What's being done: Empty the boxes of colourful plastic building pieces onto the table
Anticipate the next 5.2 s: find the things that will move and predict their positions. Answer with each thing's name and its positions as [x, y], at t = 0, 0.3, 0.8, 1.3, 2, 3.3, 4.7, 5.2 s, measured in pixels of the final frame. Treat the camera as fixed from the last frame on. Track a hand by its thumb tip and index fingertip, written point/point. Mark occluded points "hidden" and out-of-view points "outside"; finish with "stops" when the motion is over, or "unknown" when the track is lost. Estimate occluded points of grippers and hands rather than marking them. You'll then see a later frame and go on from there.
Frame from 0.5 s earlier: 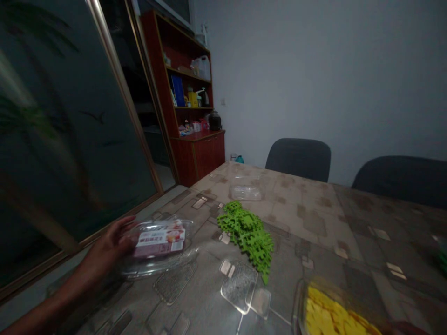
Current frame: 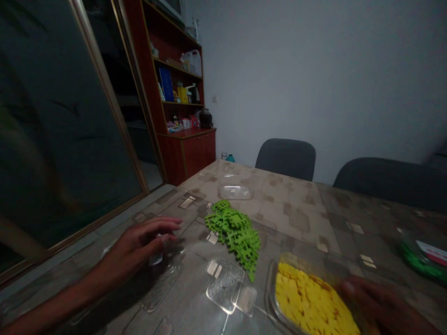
clear plastic box for yellow pieces: [314, 298] [310, 269] [279, 213] [236, 206] [285, 206] [264, 197] [230, 172] [229, 176]
yellow plastic building pieces: [312, 301] [305, 267] [276, 213] [231, 210] [226, 232] stops
left hand: [170, 235]/[178, 232] [242, 236]/[251, 220] [238, 213]/[244, 204] [204, 230]/[209, 228] [213, 210]/[222, 205] [217, 186]/[218, 179] [237, 174]/[238, 168] [228, 182]/[228, 177]
right hand: [342, 288]/[346, 305] [328, 249]/[333, 268] [292, 195]/[289, 202] [240, 196]/[243, 187] [305, 188]/[298, 191] [277, 192]/[278, 191] [435, 276]/[419, 267] unknown

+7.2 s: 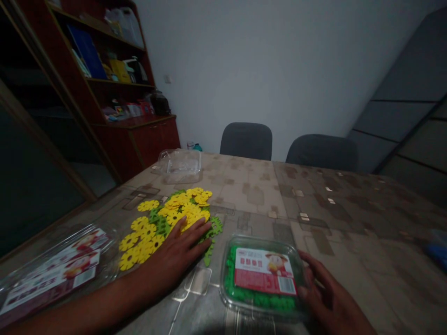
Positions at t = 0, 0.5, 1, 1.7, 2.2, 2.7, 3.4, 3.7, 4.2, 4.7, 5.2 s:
clear plastic box for green pieces: [262, 279] [258, 298] [257, 290] [254, 290] [251, 291] [253, 294] [251, 294] [251, 293] [247, 296] [250, 303] [247, 303]
clear plastic lid with red and white label: [264, 271] [258, 288] [257, 286] [254, 288] [251, 289] [253, 294] [251, 294] [251, 292] [248, 293] [250, 301] [247, 300]
green plastic building pieces: [260, 287] [256, 304] [253, 293] [251, 292] [248, 295] [250, 298] [247, 299] [247, 298] [244, 300] [247, 307] [244, 306]
left hand: [194, 251]/[212, 244] [215, 265]/[226, 240] [222, 267]/[233, 252] [217, 272]/[227, 257] [215, 261]/[222, 250] [220, 264]/[223, 249] [221, 263]/[225, 248] [223, 263]/[224, 251] [216, 257]/[222, 249] [223, 262]/[227, 253] [226, 264]/[221, 257]
right hand: [299, 279]/[294, 254] [292, 255]/[285, 269] [279, 255]/[279, 266] [275, 255]/[277, 260] [270, 258]/[274, 262] [237, 255]/[235, 255] [241, 254]/[237, 252] [240, 256]/[238, 251] [244, 260]/[236, 260] [265, 278]/[262, 272] [278, 295]/[274, 282]

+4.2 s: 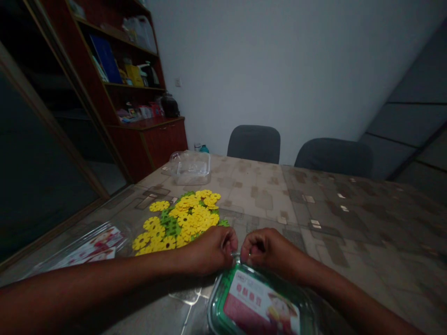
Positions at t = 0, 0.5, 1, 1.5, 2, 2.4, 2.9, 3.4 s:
clear plastic box for green pieces: [261, 305] [264, 313] [261, 313] [261, 311] [263, 310] [265, 304] [267, 299] [268, 299]
clear plastic lid with red and white label: [262, 302] [264, 311] [261, 310] [262, 309] [264, 310] [268, 304] [268, 299] [269, 298]
green plastic building pieces: [257, 309] [260, 317] [258, 316] [258, 314] [259, 313] [261, 306] [263, 303] [265, 303]
left hand: [227, 262]/[233, 254] [234, 267]/[238, 259] [238, 270]/[233, 262] [235, 271]/[231, 264] [237, 270]/[237, 268] [242, 263]/[246, 266] [246, 258]/[244, 263] [256, 257]/[245, 263]
right hand: [256, 267]/[248, 266] [278, 288]/[275, 281] [292, 307]/[289, 293] [297, 309]/[298, 298] [304, 306]/[302, 294] [303, 299]/[306, 286] [294, 296]/[307, 286] [289, 294]/[307, 287]

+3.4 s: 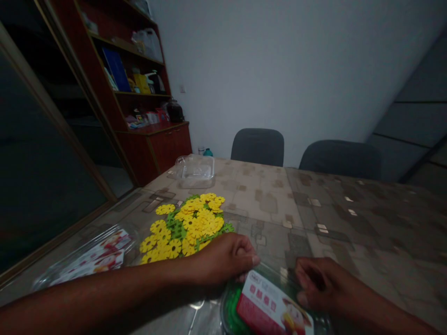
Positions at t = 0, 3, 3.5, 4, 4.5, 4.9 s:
clear plastic box for green pieces: [274, 305] hidden hidden [266, 270] [226, 198] [199, 200]
clear plastic lid with red and white label: [275, 303] [227, 254] [110, 248] [107, 253] [103, 258] [108, 253]
green plastic building pieces: [270, 309] hidden hidden [268, 270] [225, 195] [193, 201]
left hand: [261, 261]/[250, 267] [201, 236]/[208, 210] [87, 243]/[93, 228] unknown

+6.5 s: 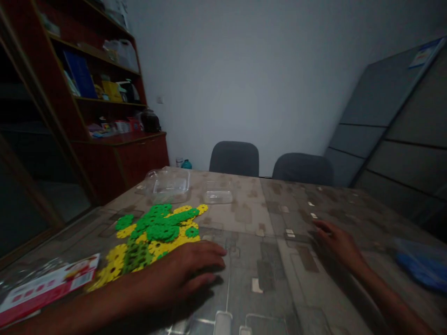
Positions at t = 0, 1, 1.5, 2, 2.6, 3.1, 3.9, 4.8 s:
clear plastic box of blue pieces: [423, 265] [374, 258] [245, 298] [222, 321] [205, 328] [206, 330] outside outside
plain translucent plastic lid: [425, 255] [378, 251] [245, 291] [221, 312] [204, 323] [205, 326] [210, 333] outside
left hand: [211, 276]/[226, 269] [285, 298]/[292, 282] [227, 273]/[224, 266] [201, 291]/[199, 281] [226, 323]/[223, 300] [222, 320]/[220, 297] [221, 303]/[220, 302] outside/[221, 308]
right hand: [317, 228]/[311, 224] [353, 261]/[342, 259] [259, 274]/[252, 266] [256, 281]/[258, 289] [240, 298]/[251, 297] [244, 303]/[253, 299] [250, 300]/[249, 301] [243, 324]/[248, 301]

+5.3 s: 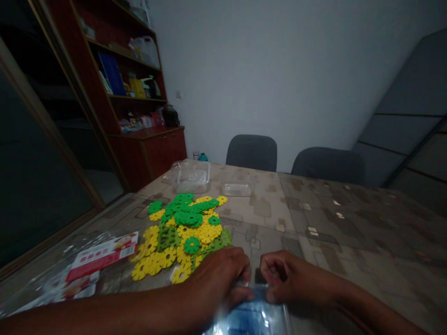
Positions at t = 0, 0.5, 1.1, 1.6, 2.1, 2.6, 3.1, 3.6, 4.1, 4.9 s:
clear plastic box of blue pieces: [244, 316] [251, 320] [260, 324] [235, 324] [242, 316] [246, 309] [240, 306] [242, 304] [239, 305] [243, 307]
plain translucent plastic lid: [244, 312] [251, 316] [260, 320] [235, 319] [244, 310] [246, 303] [240, 301] [242, 299] [240, 298] [241, 293]
left hand: [249, 302]/[245, 288] [257, 310]/[244, 297] [254, 303]/[246, 293] [232, 321]/[229, 294] [212, 295]/[208, 280] [216, 278]/[212, 264] [217, 270]/[217, 261] [219, 269]/[220, 260] [215, 271]/[218, 259] [234, 244]/[228, 244]
right hand: [273, 308]/[274, 288] [277, 320]/[280, 300] [284, 331]/[284, 301] [281, 324]/[284, 298] [282, 310]/[287, 292] [238, 277]/[242, 271] [242, 270]/[242, 270] [232, 269]/[236, 268] [226, 269]/[234, 268] [258, 265]/[269, 282]

